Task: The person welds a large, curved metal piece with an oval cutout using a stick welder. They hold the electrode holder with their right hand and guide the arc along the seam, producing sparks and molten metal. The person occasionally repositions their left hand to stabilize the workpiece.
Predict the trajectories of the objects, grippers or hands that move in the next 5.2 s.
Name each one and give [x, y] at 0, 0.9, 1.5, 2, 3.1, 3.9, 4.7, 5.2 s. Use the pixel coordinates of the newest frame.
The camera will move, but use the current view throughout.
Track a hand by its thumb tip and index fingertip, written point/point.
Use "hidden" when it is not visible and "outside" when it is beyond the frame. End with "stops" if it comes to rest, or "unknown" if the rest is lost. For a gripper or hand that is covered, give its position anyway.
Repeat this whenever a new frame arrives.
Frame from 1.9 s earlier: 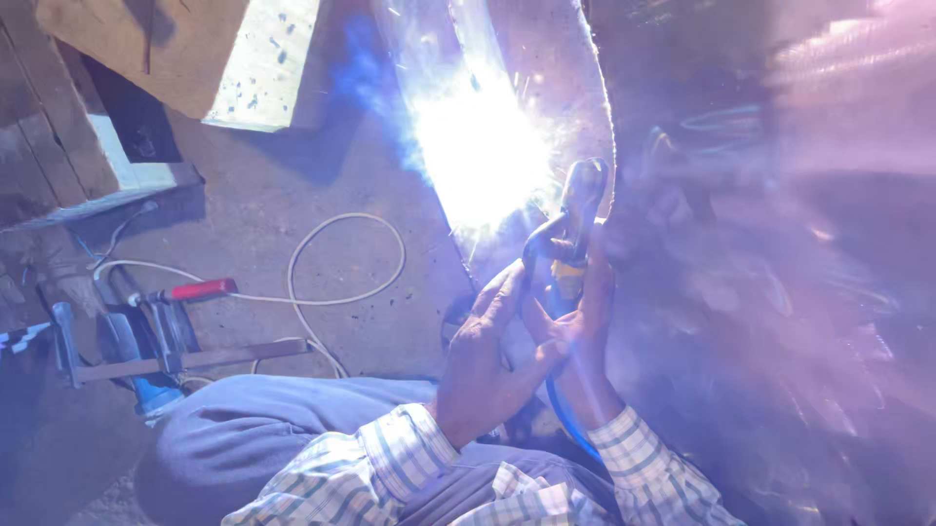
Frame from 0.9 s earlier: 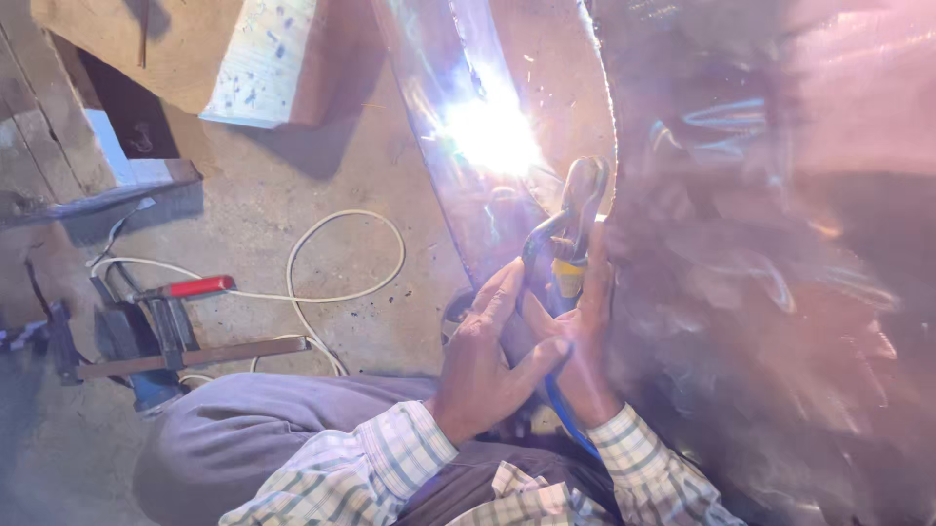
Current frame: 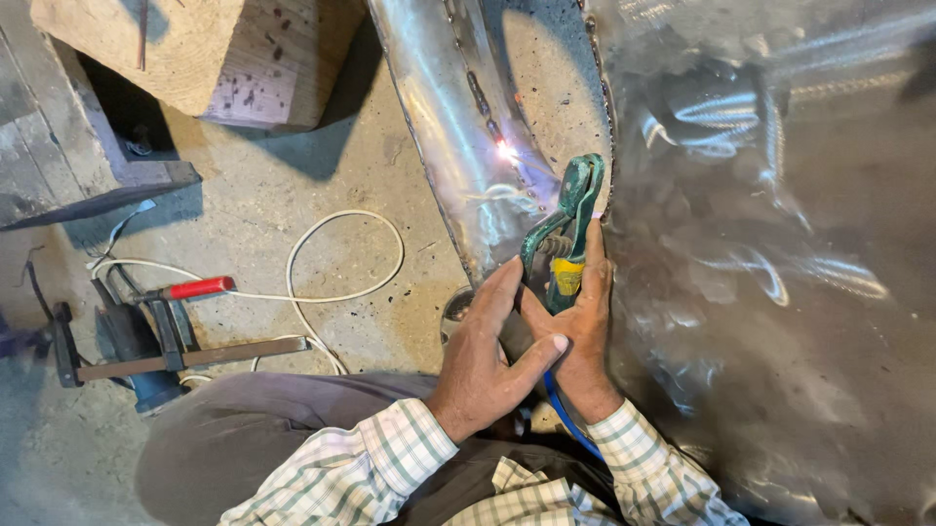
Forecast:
green electrode holder with welding rod: [567, 231] [520, 254] [571, 236] stops
left hand: [558, 342]/[510, 262] [551, 338]/[495, 281] [566, 350]/[513, 268] stops
right hand: [518, 289]/[597, 220] [517, 294]/[540, 248] [523, 290]/[605, 226] [519, 291]/[598, 223] stops

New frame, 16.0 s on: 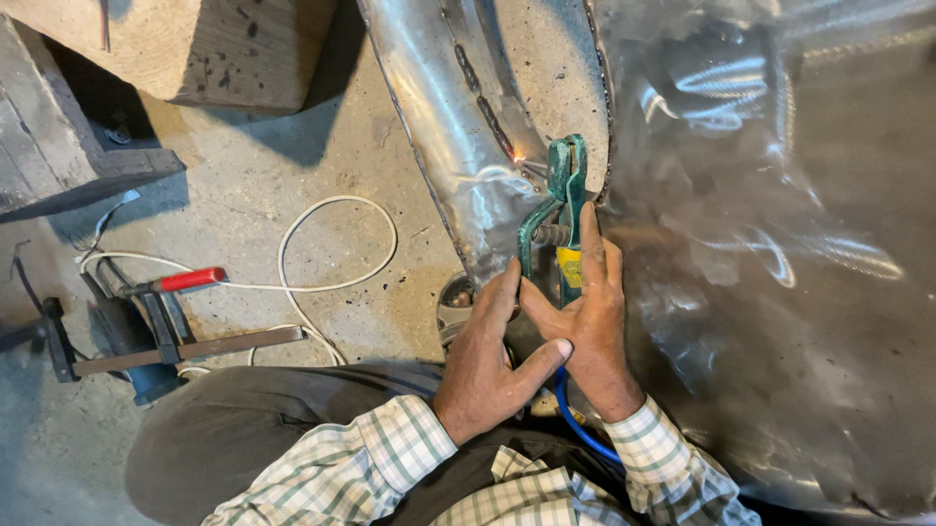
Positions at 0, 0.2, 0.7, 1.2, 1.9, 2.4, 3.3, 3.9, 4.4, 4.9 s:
left hand: [565, 347]/[509, 260] [566, 350]/[510, 263] [564, 349]/[509, 263] [563, 352]/[514, 261] [570, 357]/[515, 267] stops
right hand: [521, 283]/[594, 204] [523, 283]/[598, 204] [520, 285]/[592, 203] [521, 283]/[593, 201] [526, 288]/[598, 213] [539, 290]/[611, 217] [531, 289]/[601, 212] stops

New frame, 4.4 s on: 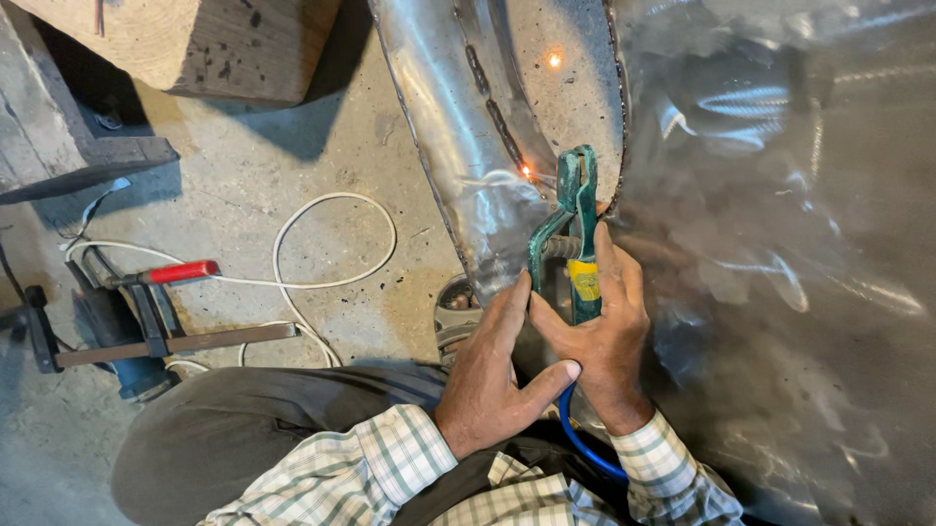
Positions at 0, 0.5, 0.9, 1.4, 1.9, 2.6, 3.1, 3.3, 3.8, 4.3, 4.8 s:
green electrode holder with welding rod: [572, 231] [569, 229] [535, 240] [545, 239] [581, 230] [574, 229] [592, 233] [580, 233] [577, 231] [591, 237] [580, 238]
left hand: [574, 368]/[518, 274] [574, 368]/[518, 276] [566, 359]/[512, 282] [569, 359]/[512, 277] [581, 372]/[524, 277] [581, 370]/[524, 278] [586, 384]/[533, 280] [585, 377]/[529, 278] [578, 376]/[526, 280] [583, 391]/[533, 287] [585, 385]/[529, 285]
right hand: [532, 296]/[606, 222] [532, 296]/[603, 223] [534, 296]/[550, 236] [532, 297]/[569, 235] [541, 294]/[612, 218] [534, 295]/[602, 218] [548, 297]/[618, 223] [543, 298]/[612, 221] [539, 302]/[607, 223] [547, 304]/[622, 229] [545, 301]/[611, 236]

